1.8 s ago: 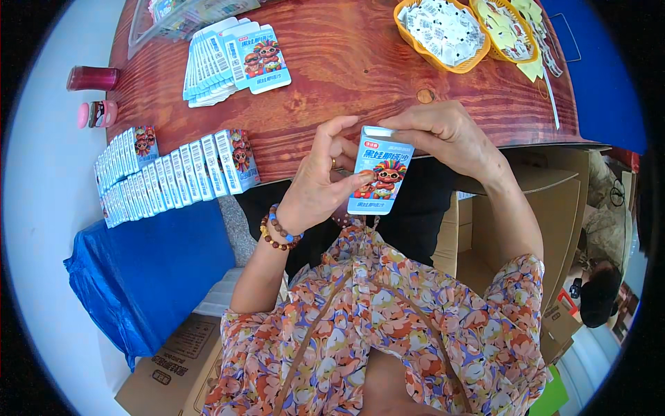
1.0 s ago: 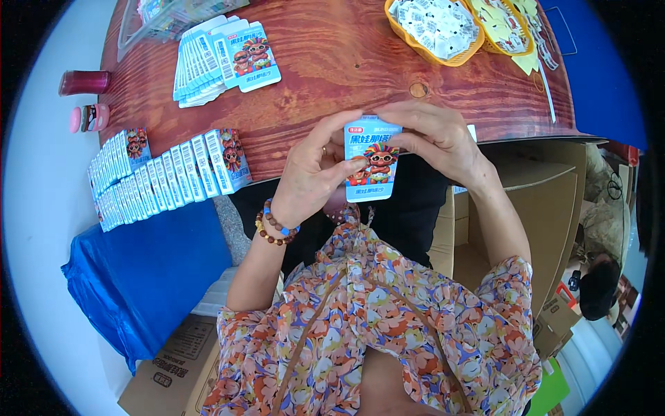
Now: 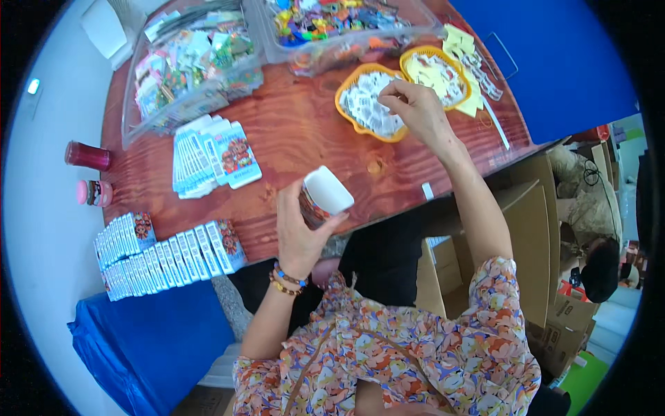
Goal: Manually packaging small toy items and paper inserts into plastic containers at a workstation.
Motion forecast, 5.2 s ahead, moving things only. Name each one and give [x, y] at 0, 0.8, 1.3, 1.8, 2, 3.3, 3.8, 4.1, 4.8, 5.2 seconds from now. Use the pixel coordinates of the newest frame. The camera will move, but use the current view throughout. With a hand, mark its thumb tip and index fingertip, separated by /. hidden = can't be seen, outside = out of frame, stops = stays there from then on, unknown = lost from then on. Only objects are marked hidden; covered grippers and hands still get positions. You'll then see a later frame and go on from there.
light blue cartoon carton: [323, 200] [323, 207] [291, 188] [312, 185] [303, 185] [310, 179] [305, 173] [300, 169] [323, 189] [319, 181]
green cartoon card packet: hidden [237, 60] [254, 82] [313, 165] [303, 179] [312, 173] [305, 168] [300, 162] hidden hidden
blue plastic toy: hidden hidden hidden hidden [294, 44] [306, 42] [312, 28] [311, 93] [327, 179] [315, 172]
left hand: [339, 216]/[303, 180] [337, 227]/[298, 184] [316, 200]/[273, 175] [326, 199]/[283, 161] [319, 200]/[275, 167] [325, 195]/[285, 159] [319, 191]/[279, 156] [317, 185]/[273, 151] [334, 206]/[299, 165] [334, 199]/[300, 159]
right hand: [384, 98]/[386, 98] [244, 61]/[234, 47] [253, 50]/[261, 58] [319, 155]/[318, 148] [314, 64]/[315, 61] [319, 29]/[321, 28] [329, 13]/[326, 15] [333, 59]/[325, 62] [340, 168]/[333, 161] [330, 189]/[326, 194]

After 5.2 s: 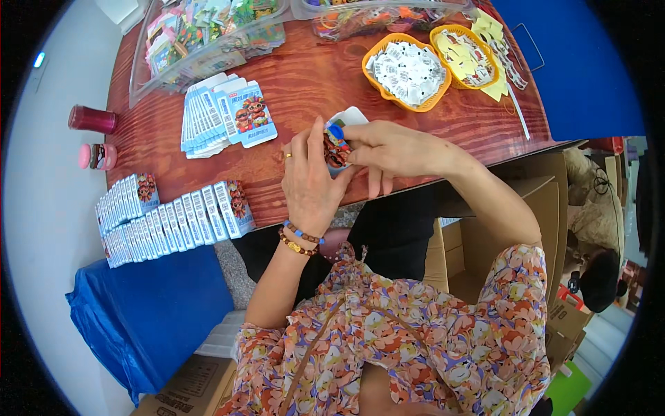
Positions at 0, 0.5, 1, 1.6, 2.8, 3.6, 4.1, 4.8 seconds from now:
light blue cartoon carton: [339, 144] [339, 145] [336, 143] [343, 147] [353, 145] stops
green cartoon card packet: hidden hidden [341, 137] [347, 141] [356, 139] stops
blue plastic toy: [337, 133] [341, 138] [332, 136] [335, 137] [345, 134] stops
left hand: [352, 164]/[320, 118] [353, 164]/[320, 119] [353, 161]/[315, 120] [359, 167]/[321, 124] [368, 167]/[332, 119] stops
right hand: [351, 152]/[345, 158] [357, 153]/[343, 132] [371, 131]/[356, 110] [404, 56]/[407, 60] [425, 55]/[422, 58] [422, 71]/[424, 64] [425, 58]/[424, 60] [419, 51]/[418, 56]

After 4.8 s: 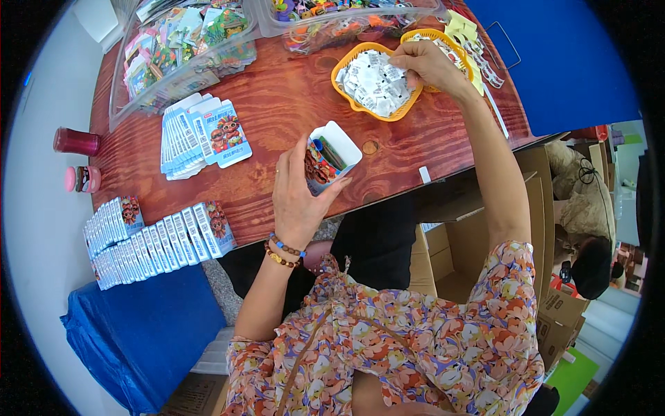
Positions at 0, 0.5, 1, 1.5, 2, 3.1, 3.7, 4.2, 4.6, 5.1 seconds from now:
light blue cartoon carton: [328, 159] [331, 152] [333, 146] [326, 150] [324, 152] [322, 155] [323, 169] stops
green cartoon card packet: [332, 153] [336, 146] [340, 139] [331, 142] [328, 145] [320, 145] [320, 163] hidden hidden hidden
small white sachet: [396, 66] [385, 66] [341, 119] hidden hidden hidden hidden hidden hidden hidden
right hand: [390, 58]/[389, 64] [386, 67]/[381, 64] [345, 125]/[342, 110] [431, 73]/[439, 72] [436, 66]/[440, 73] [337, 154]/[342, 130] [338, 167]/[333, 157] [336, 159]/[328, 155] [346, 162]/[326, 154] [346, 164]/[328, 144]

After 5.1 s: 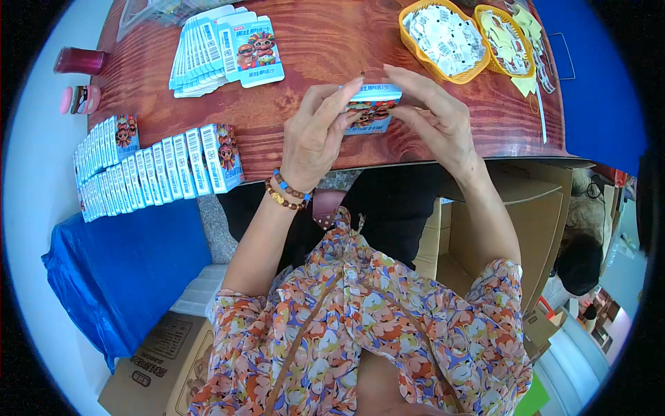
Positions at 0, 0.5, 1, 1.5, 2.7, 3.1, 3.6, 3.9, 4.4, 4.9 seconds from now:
light blue cartoon carton: [370, 109] [362, 106] [351, 126] [122, 108] [132, 129] stops
light blue cartoon carton: [255, 52] [255, 52] [255, 52] [255, 52] [343, 108] [363, 113] [352, 113] [361, 134] [367, 155] [371, 168]
left hand: [348, 113]/[364, 78] [343, 110]/[360, 87] [337, 124]/[338, 100] [117, 102]/[109, 87] [314, 110]/[318, 82] [363, 146]/[336, 84] [360, 135]/[329, 84] [359, 147]/[339, 91] [360, 167]/[349, 121] [367, 173]/[350, 123]
right hand: [395, 112]/[383, 83] [394, 104]/[383, 90] [367, 108]/[354, 93] [322, 110]/[306, 91] [393, 106]/[397, 78] [388, 87]/[384, 88] [380, 108]/[386, 83] [387, 119]/[384, 103] [403, 108]/[393, 111] [391, 131]/[375, 121]

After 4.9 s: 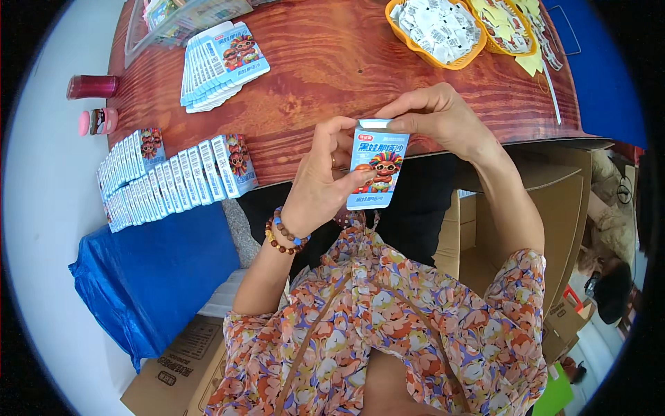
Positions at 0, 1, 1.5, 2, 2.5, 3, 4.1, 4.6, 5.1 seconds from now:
light blue cartoon carton: [377, 165] [378, 156] [387, 163] [386, 170] [384, 166] [384, 165] [387, 174] [393, 121] [339, 116]
left hand: [373, 171]/[352, 123] [377, 164]/[353, 103] [383, 172]/[369, 113] [382, 178]/[369, 117] [382, 169]/[369, 117] [382, 169]/[369, 116] [381, 174]/[380, 129] [374, 160]/[318, 96] [361, 138]/[311, 80]
right hand: [391, 127]/[375, 118] [398, 133]/[382, 103] [414, 128]/[396, 119] [404, 131]/[394, 123] [404, 143]/[390, 121] [404, 147]/[389, 119] [415, 153]/[403, 129] [421, 115]/[410, 106] [366, 25]/[360, 26]

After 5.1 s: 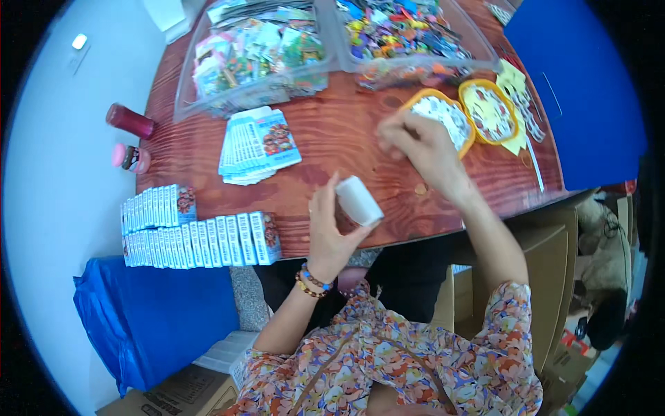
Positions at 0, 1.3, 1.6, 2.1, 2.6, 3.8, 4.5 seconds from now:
green cartoon card packet: hidden [374, 160] [381, 191] [360, 189] [363, 198] [364, 202] [367, 187]
small dark plastic toy: hidden hidden hidden hidden hidden [405, 53] [377, 177]
left hand: [372, 224]/[337, 174] [366, 217]/[326, 179] [370, 215]/[336, 174] [368, 212]/[334, 174] [370, 221]/[338, 181] [372, 224]/[340, 183] [373, 212]/[338, 175]
right hand: [383, 133]/[378, 133] [386, 142]/[386, 139] [396, 178]/[397, 172] [401, 89]/[399, 76] [391, 49]/[394, 47] [406, 55]/[412, 53] [377, 182]/[370, 171]

